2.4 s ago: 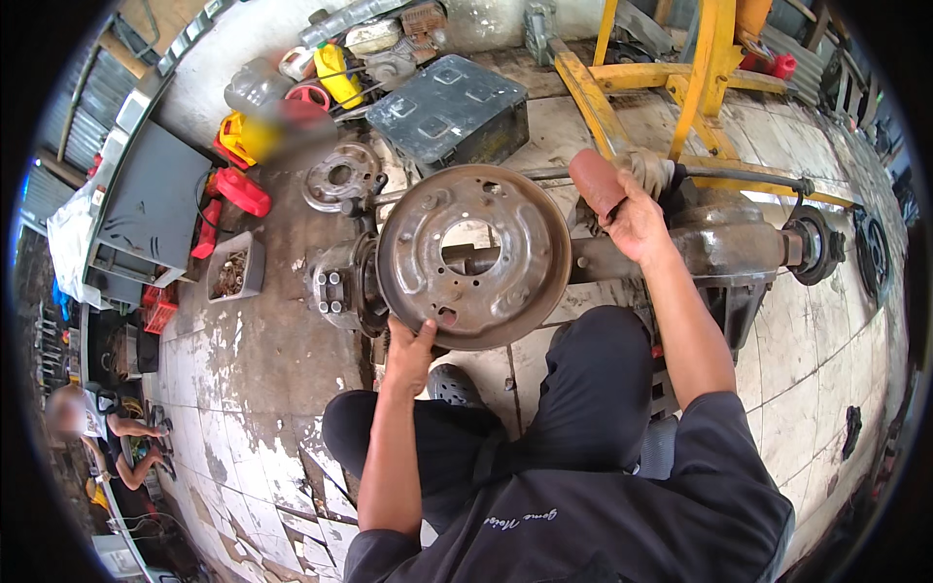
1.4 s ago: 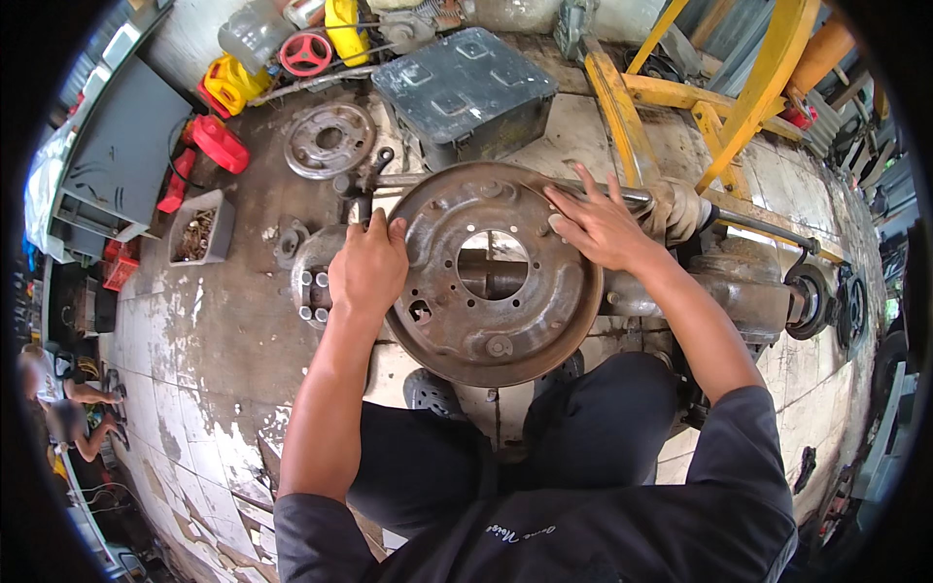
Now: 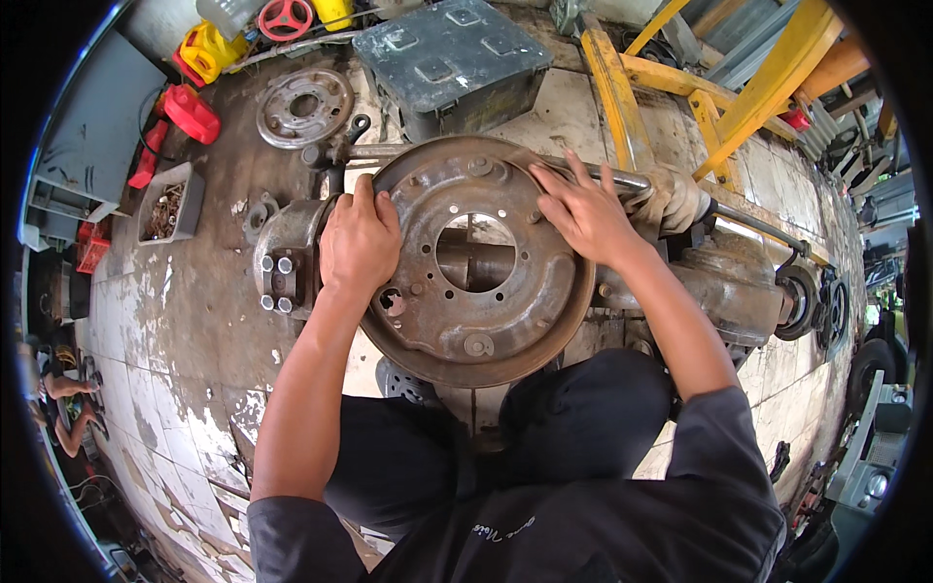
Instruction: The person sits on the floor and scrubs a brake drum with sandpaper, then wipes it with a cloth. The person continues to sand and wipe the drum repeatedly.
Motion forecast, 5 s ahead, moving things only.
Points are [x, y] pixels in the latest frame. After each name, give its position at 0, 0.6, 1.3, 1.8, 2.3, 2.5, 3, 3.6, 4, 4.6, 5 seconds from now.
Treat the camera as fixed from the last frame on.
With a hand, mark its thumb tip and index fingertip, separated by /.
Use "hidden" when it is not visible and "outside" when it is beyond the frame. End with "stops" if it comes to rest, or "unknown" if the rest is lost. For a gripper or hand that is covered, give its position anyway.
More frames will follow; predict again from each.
reddish-brown sandpaper: [531, 166] [517, 158] [516, 156] [474, 145] [512, 161] [518, 165] [477, 146] [521, 164] [531, 170] [512, 160] [510, 166]
right hand: [546, 205]/[542, 172] [539, 188]/[525, 165] [524, 177]/[503, 156] [517, 168]/[496, 154] [535, 189]/[523, 166] [528, 193]/[521, 166] [516, 177]/[502, 154] [542, 198]/[535, 173] [556, 212]/[552, 189] [518, 195]/[516, 159] [525, 197]/[512, 161]

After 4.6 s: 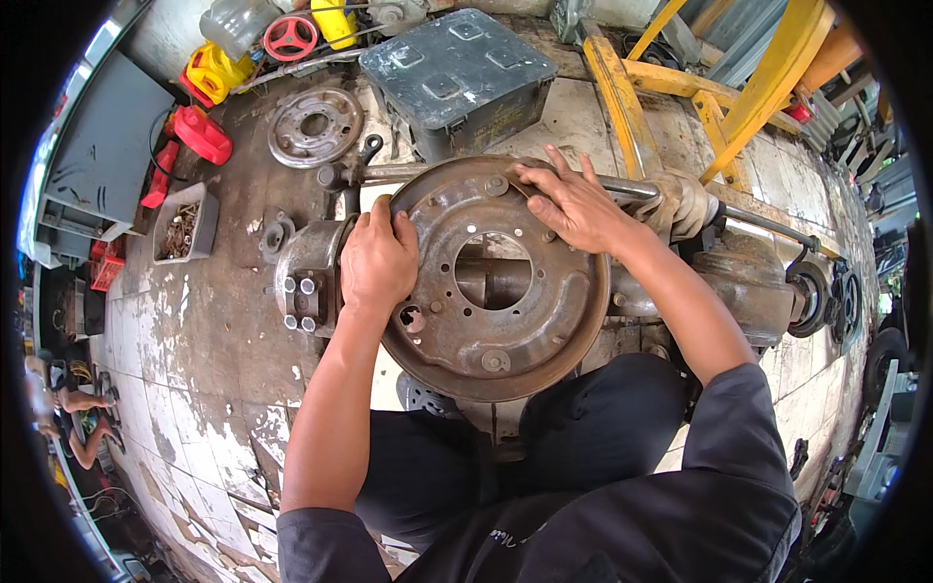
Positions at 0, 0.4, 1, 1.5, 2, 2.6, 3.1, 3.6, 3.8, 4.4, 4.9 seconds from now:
reddish-brown sandpaper: [523, 175] [521, 180] [518, 178] [539, 189] [559, 200] [559, 204] [567, 200] [581, 221] [561, 198] [586, 238] [575, 208]

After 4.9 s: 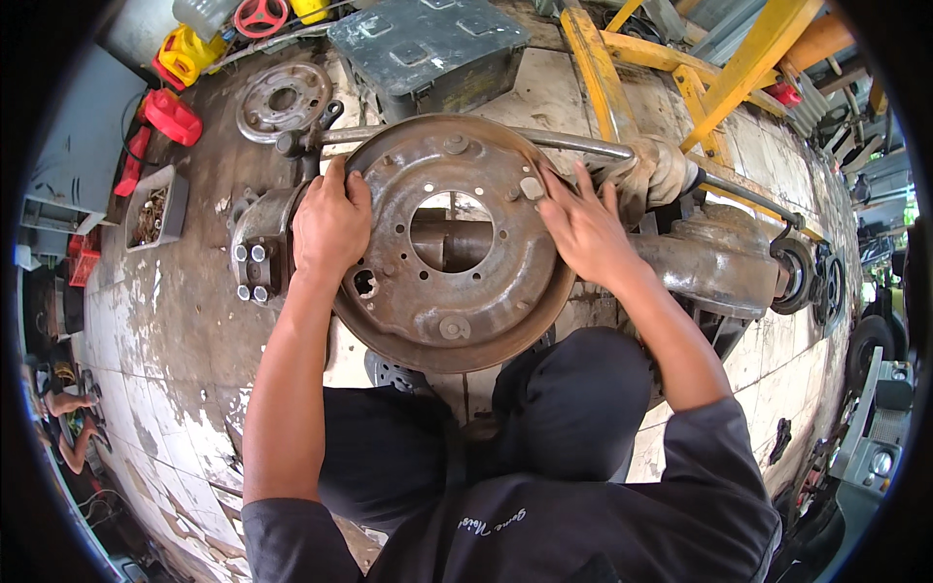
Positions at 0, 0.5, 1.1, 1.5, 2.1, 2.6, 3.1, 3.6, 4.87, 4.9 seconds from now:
reddish-brown sandpaper: [544, 168] [523, 149] [551, 192] [541, 178] [533, 159] [508, 143] [518, 148] [541, 179] [547, 204] [543, 204]
right hand: [543, 205]/[549, 168] [536, 190]/[539, 154] [552, 225]/[552, 184] [548, 218]/[548, 177] [537, 197]/[538, 157] [521, 181]/[520, 143] [537, 180]/[527, 151] [543, 215]/[543, 171] [539, 213]/[531, 175] [542, 217]/[533, 179]

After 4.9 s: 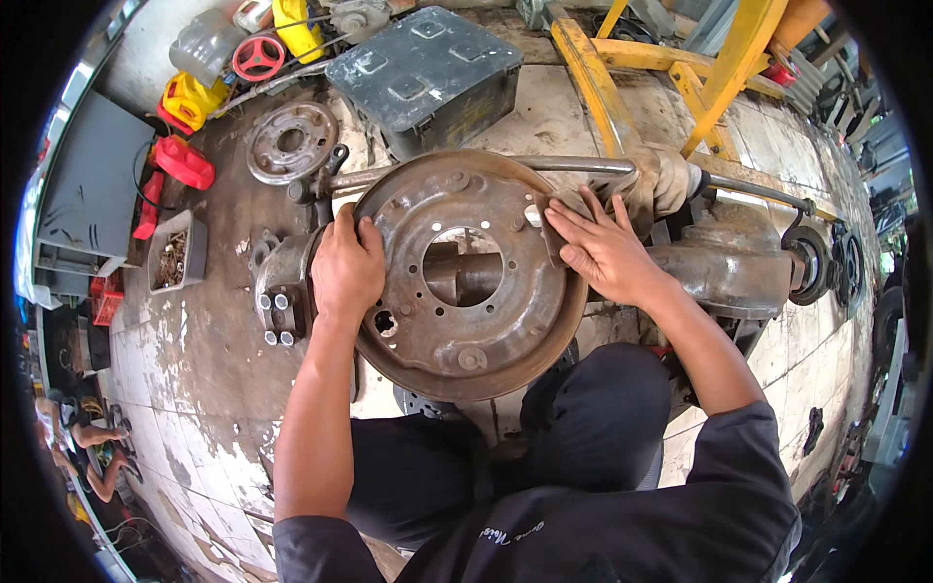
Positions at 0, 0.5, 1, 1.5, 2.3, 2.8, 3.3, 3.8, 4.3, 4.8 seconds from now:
rusty round brake drum plate: [468, 275] [470, 268] [475, 266] [472, 262] [471, 265] [470, 268] [464, 251] [466, 247] stops
reddish-brown sandpaper: [555, 223] [550, 204] [543, 193] [582, 239] [514, 169] [515, 164] [655, 144] [621, 170] [519, 277] [519, 277]
dirty beige cloth: [659, 178] [659, 178] [659, 178] [659, 178] [659, 178] [659, 178] [659, 178] [659, 178] [659, 178] [636, 184]
left hand: [366, 220]/[348, 206] [368, 213]/[350, 200] [371, 210]/[353, 198] [371, 206]/[354, 195] [372, 209]/[353, 196] [373, 209]/[354, 198] [387, 193]/[365, 202] [392, 174]/[371, 186] [394, 176]/[368, 181] [394, 176]/[367, 178]
right hand: [555, 237]/[544, 199] [544, 220]/[538, 178] [546, 231]/[551, 185] [582, 260]/[580, 230] [527, 211]/[527, 166] [526, 187]/[536, 180] [676, 176]/[665, 178] [641, 202]/[636, 202] [601, 194]/[614, 175] [651, 162]/[644, 132]

